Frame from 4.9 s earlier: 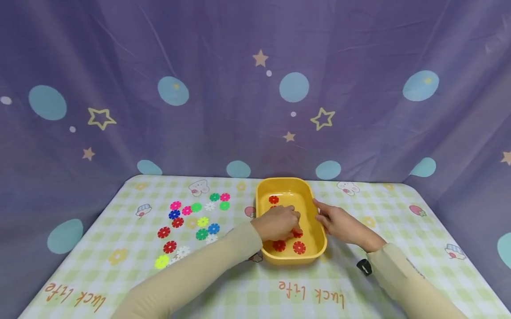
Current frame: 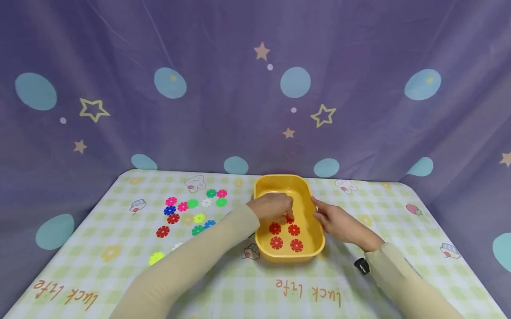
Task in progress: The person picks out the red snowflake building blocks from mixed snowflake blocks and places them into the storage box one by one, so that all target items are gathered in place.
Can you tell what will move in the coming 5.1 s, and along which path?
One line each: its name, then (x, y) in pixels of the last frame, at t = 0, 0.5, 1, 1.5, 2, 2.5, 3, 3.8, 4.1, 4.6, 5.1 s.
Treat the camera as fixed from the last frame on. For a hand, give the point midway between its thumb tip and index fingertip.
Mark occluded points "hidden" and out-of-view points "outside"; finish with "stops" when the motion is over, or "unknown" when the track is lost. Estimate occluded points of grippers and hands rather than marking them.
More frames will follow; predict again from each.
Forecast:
red snowflake block: (163, 231) (163, 231) (163, 231) (162, 236) (157, 239) (158, 239) (200, 222) (272, 207) (280, 206) (284, 204) (288, 206)
left hand: (284, 222) (217, 211) (160, 233) (155, 240) (155, 244) (157, 244) (197, 229) (268, 211) (276, 210) (278, 208) (277, 216)

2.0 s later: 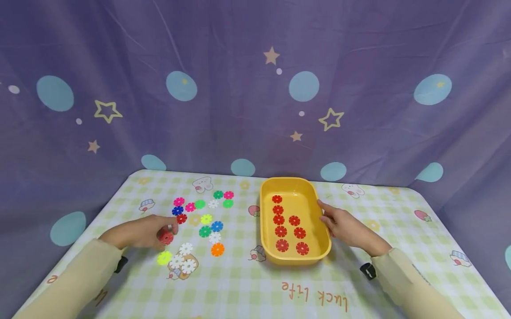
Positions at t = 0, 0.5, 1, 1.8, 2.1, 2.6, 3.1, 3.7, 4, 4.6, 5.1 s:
red snowflake block: (166, 237) (167, 238) (209, 223) (279, 209) (287, 208) (291, 207) (295, 209) stops
left hand: (164, 243) (166, 243) (205, 229) (275, 213) (283, 212) (285, 210) (283, 218) (196, 205) (176, 219) (173, 220) (170, 226)

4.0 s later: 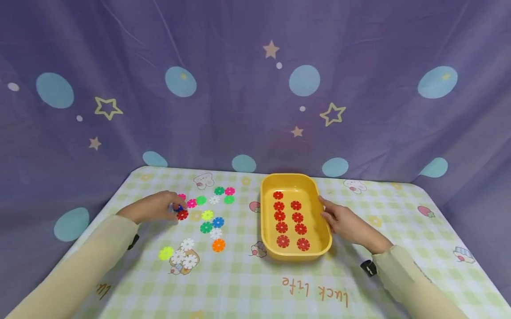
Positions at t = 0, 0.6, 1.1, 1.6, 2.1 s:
red snowflake block: (182, 214) (179, 215) (176, 221) (181, 223) (217, 206)
left hand: (177, 216) (174, 217) (171, 222) (174, 225) (213, 209)

